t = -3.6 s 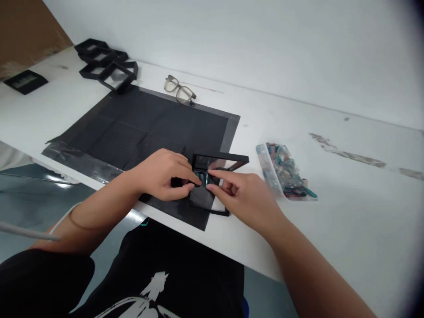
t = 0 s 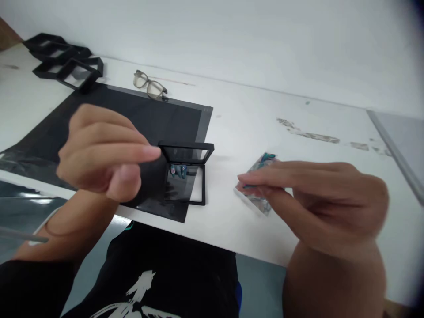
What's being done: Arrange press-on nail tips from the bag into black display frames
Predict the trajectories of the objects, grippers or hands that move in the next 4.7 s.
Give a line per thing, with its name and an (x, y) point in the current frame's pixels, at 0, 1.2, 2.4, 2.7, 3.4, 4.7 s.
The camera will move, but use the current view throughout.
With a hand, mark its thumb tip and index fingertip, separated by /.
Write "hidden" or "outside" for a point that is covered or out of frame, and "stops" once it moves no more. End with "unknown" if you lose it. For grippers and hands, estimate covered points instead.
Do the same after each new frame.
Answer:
teal press-on nail tip: (246, 187) (181, 219) (195, 176) (194, 177) (187, 171) (184, 169)
right hand: (256, 186)/(246, 174) (191, 228)/(184, 212) (199, 181)/(192, 167) (196, 181)/(193, 166) (197, 181)/(188, 171) (261, 175)/(262, 151)

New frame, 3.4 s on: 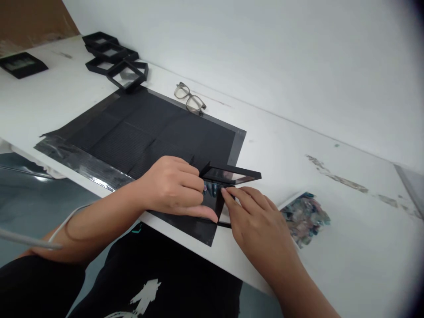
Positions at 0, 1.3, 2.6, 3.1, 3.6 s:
left hand: (219, 221)/(181, 201) (223, 227)/(197, 209) (303, 268)/(274, 242) (302, 265)/(273, 243) (310, 247)/(285, 239)
right hand: (232, 205)/(222, 191) (311, 218)/(321, 197) (288, 205)/(280, 204) (289, 206)/(279, 208) (325, 210)/(318, 206)

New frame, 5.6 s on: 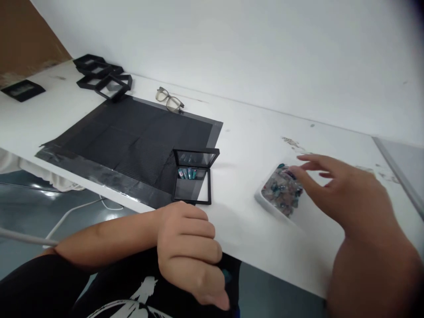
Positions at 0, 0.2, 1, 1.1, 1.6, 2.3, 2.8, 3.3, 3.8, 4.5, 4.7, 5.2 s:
teal press-on nail tip: (226, 276) (218, 269) (183, 239) (200, 218) (207, 183) (203, 177) (201, 176) stops
right hand: (290, 169)/(294, 161) (275, 184)/(273, 172) (169, 255)/(171, 219) (187, 226)/(191, 200) (195, 188)/(207, 178) (200, 181)/(206, 182) (196, 179)/(200, 186) unknown

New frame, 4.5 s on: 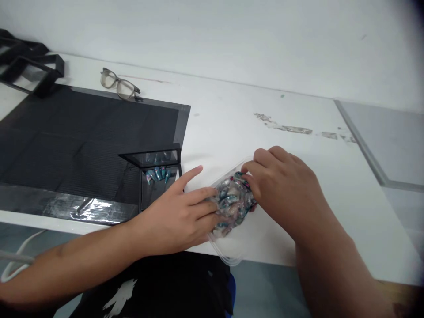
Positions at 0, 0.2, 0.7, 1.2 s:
pink press-on nail tip: hidden hidden (253, 169) (250, 196)
left hand: (215, 229)/(220, 218) (214, 231)/(218, 219) (225, 272)/(227, 223) (236, 229)/(235, 202)
right hand: (254, 172)/(252, 179) (253, 172)/(251, 179) (257, 172)/(255, 168) (252, 194)/(253, 195)

